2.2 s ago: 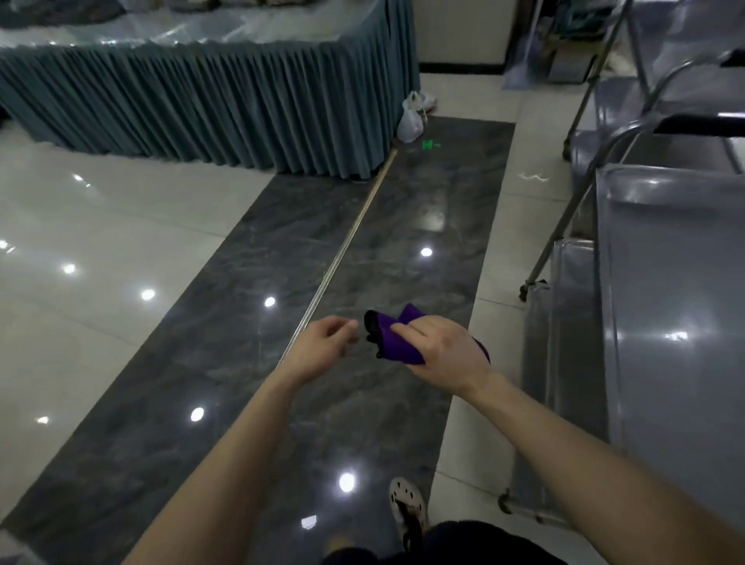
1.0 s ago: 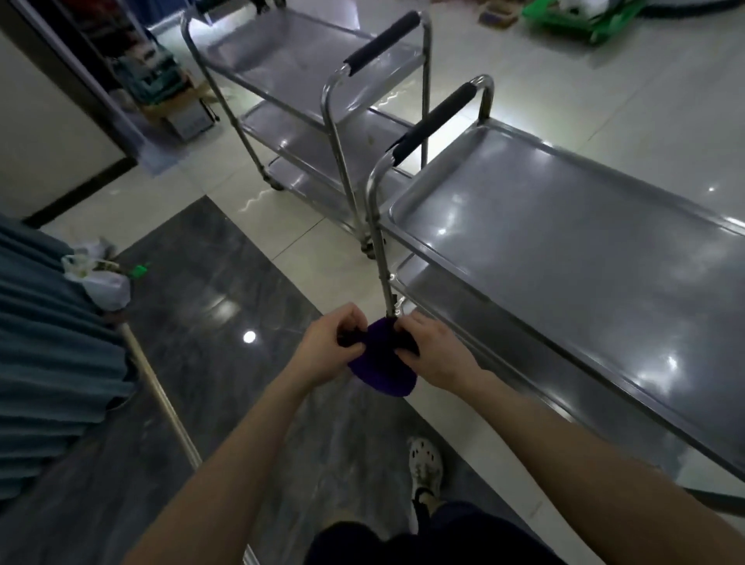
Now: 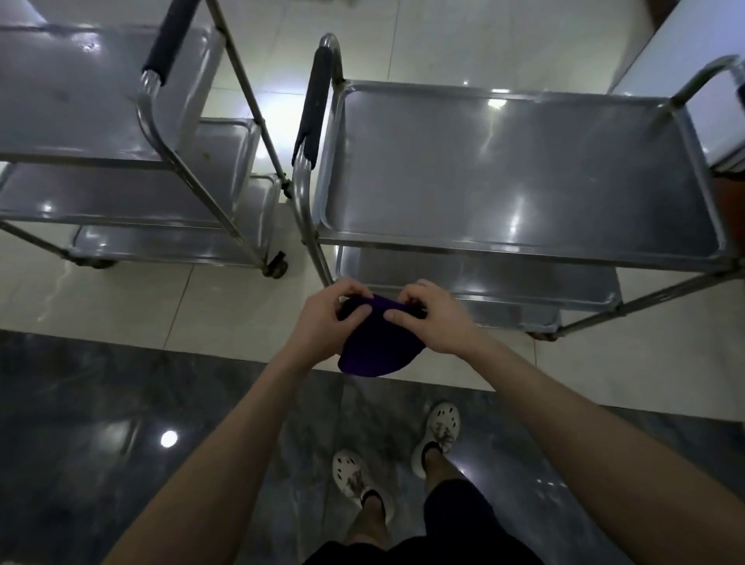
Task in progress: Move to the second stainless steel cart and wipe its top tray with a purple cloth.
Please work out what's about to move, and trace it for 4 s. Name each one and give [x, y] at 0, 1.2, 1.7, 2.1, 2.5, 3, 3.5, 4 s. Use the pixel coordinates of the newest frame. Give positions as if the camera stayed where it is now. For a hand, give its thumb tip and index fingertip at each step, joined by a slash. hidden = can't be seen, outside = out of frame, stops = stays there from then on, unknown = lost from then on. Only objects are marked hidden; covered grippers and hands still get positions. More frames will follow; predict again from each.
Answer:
purple cloth: [378, 338] [387, 331] [397, 307] [384, 285] [388, 280] [371, 216] [374, 257] [412, 268]
left hand: [367, 308]/[371, 296] [376, 348]/[369, 293] [369, 300]/[369, 294] [366, 268]/[368, 256] [337, 258]/[333, 265] [333, 258]/[331, 271] [331, 258]/[328, 270] [372, 271]/[363, 267]
right hand: [385, 311]/[395, 311] [397, 312]/[393, 304] [422, 285]/[425, 273] [400, 266]/[411, 248] [363, 290]/[369, 264] [340, 220]/[352, 199] [347, 266]/[353, 243] [387, 277]/[396, 249]

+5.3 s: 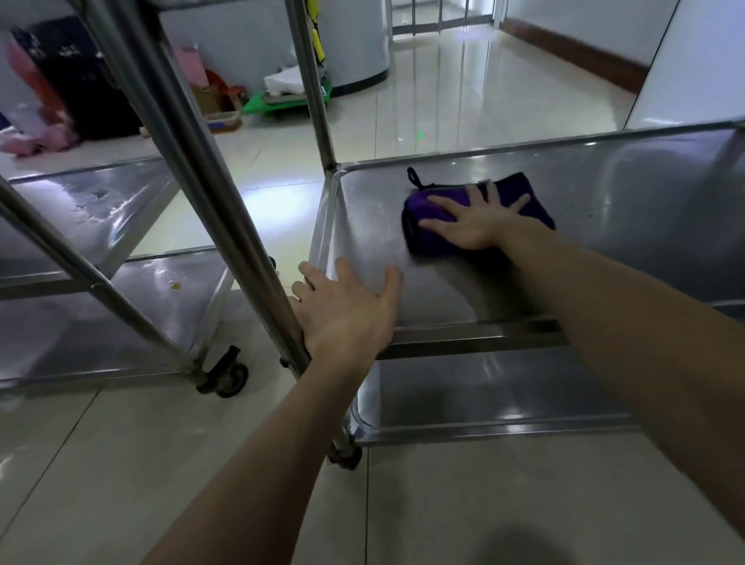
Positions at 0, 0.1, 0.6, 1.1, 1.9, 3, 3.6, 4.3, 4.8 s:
purple cloth: [475, 214] [439, 207] [511, 278] [543, 277] [598, 201] [496, 227] [703, 255] outside [660, 216]
left hand: [392, 265]/[339, 263] [391, 265]/[339, 264] [361, 254]/[331, 266] [384, 261]/[367, 260] [440, 268]/[425, 267] [441, 245]/[439, 272] [529, 236]/[504, 252] [619, 255]/[567, 216] [616, 252]/[555, 213]
right hand: [420, 221]/[433, 196] [387, 214]/[401, 192] [469, 296]/[466, 255] [483, 295]/[494, 256] [555, 203]/[565, 182] [455, 237]/[450, 210] [639, 252]/[632, 220] [698, 211]/[700, 192] [635, 227]/[615, 190]

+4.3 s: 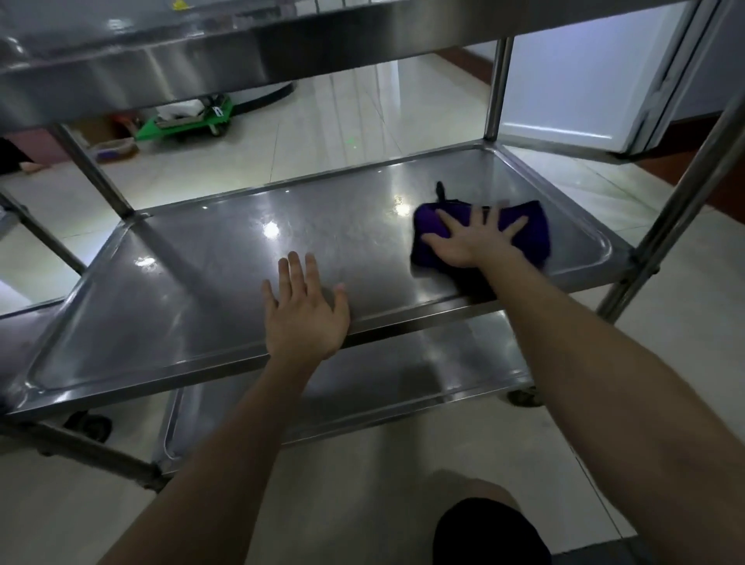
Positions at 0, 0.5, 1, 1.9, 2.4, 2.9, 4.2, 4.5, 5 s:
purple cloth: [480, 235] [387, 243] [325, 227] [524, 245] [472, 191] [463, 238] [500, 281] [548, 279] [545, 272]
left hand: [339, 286]/[305, 254] [332, 284]/[294, 253] [329, 285]/[289, 250] [417, 250]/[391, 224] [424, 261]/[389, 227] [408, 246]/[378, 217] [408, 253]/[382, 226] [420, 256]/[395, 226] [416, 247]/[396, 220]
right hand: [420, 235]/[440, 213] [352, 259]/[363, 222] [292, 247]/[302, 219] [474, 251]/[489, 227] [436, 197]/[445, 178] [435, 247]/[430, 226] [482, 313]/[470, 271] [519, 308]/[512, 263] [503, 302]/[502, 259]

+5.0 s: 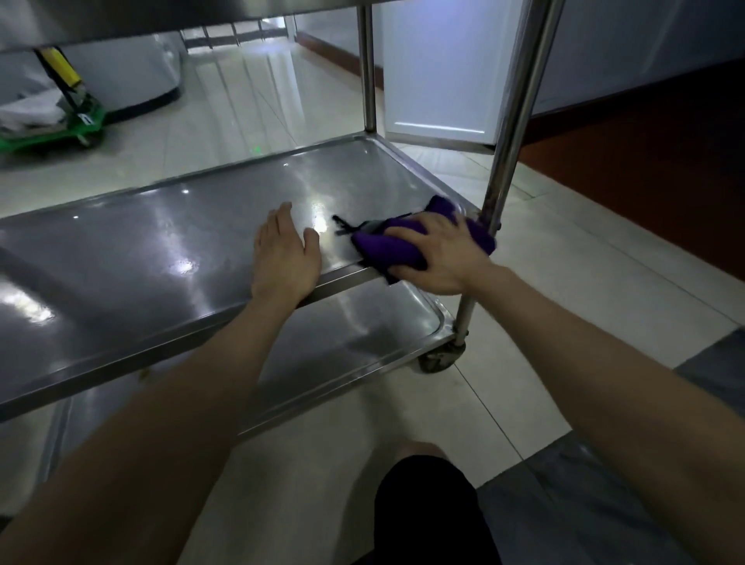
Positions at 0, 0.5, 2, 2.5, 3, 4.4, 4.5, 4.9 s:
purple cloth: [421, 238] [416, 205] [216, 284] [157, 224] [101, 315] [2, 369] outside [72, 469]
left hand: [304, 228]/[283, 205] [209, 269]/[184, 249] [59, 280]/[48, 265] outside outside outside outside [23, 527]/[31, 504]
right hand: [389, 268]/[387, 232] [370, 207]/[391, 189] [194, 313]/[186, 288] [102, 249]/[128, 219] [50, 358]/[45, 323] [7, 404]/outside outside [37, 460]/[85, 429]

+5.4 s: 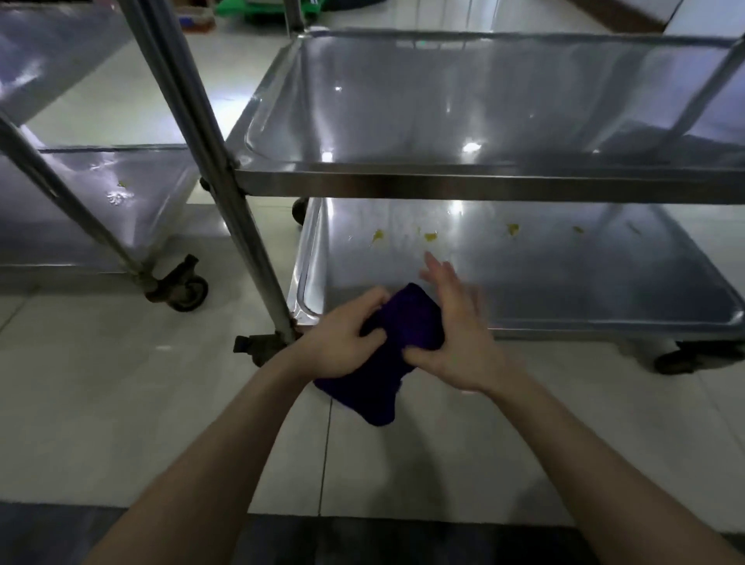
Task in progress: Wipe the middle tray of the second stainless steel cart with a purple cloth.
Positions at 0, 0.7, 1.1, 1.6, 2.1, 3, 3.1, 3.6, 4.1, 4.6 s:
purple cloth: [382, 350] [387, 287] [388, 286] [358, 261] [400, 283] [354, 254] [352, 252] [393, 282] [348, 268] [394, 286]
left hand: [377, 328]/[393, 316] [315, 329]/[282, 348] [295, 270]/[289, 292] [284, 270]/[283, 298] [286, 275]/[271, 288] [338, 335]/[306, 274] [337, 333]/[305, 270] [306, 327]/[276, 323] [272, 250]/[271, 269] [273, 250]/[274, 265]
right hand: [401, 350]/[416, 275] [371, 294]/[382, 267] [346, 298]/[363, 266] [312, 271]/[331, 243] [361, 299]/[366, 271] [311, 269]/[320, 241] [308, 267]/[317, 240] [356, 302]/[355, 273] [299, 285]/[311, 254] [371, 307]/[361, 282]

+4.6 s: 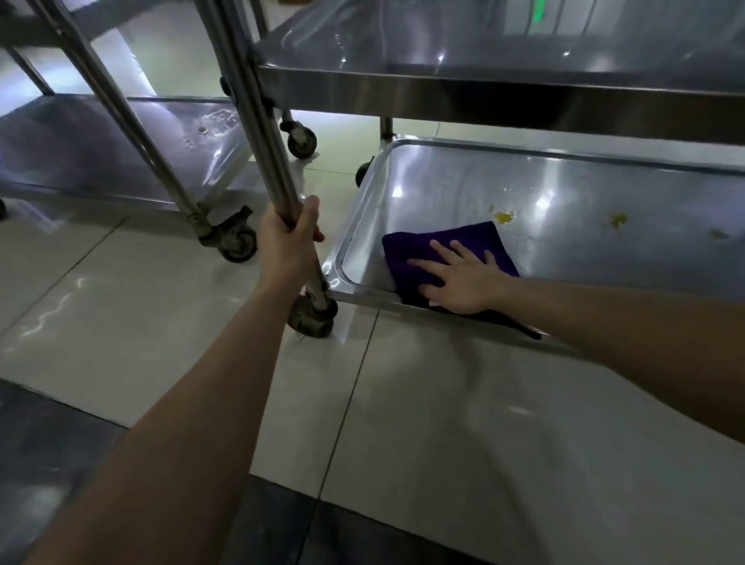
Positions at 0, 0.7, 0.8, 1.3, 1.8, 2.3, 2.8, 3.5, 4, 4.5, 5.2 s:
purple cloth: [449, 266] [536, 279] [583, 286] [486, 245] [656, 295] [585, 266] [684, 296] [695, 285] outside outside outside
left hand: [313, 196]/[313, 214] [430, 321]/[405, 271] [433, 321]/[409, 272] [424, 317]/[402, 253] [544, 314]/[504, 243] [552, 329]/[509, 271] [618, 324]/[542, 257] [691, 354]/[587, 280] [673, 360]/[607, 297] [736, 379]/[660, 295] [740, 377]/[668, 275]
right hand: [418, 285]/[411, 256] [498, 298]/[498, 266] [535, 301]/[540, 268] [438, 254]/[449, 227] [600, 294]/[609, 261] [540, 275]/[542, 247] [618, 290]/[631, 261] [636, 286]/[637, 259] [715, 306]/[721, 278] outside [716, 316]/[704, 283]

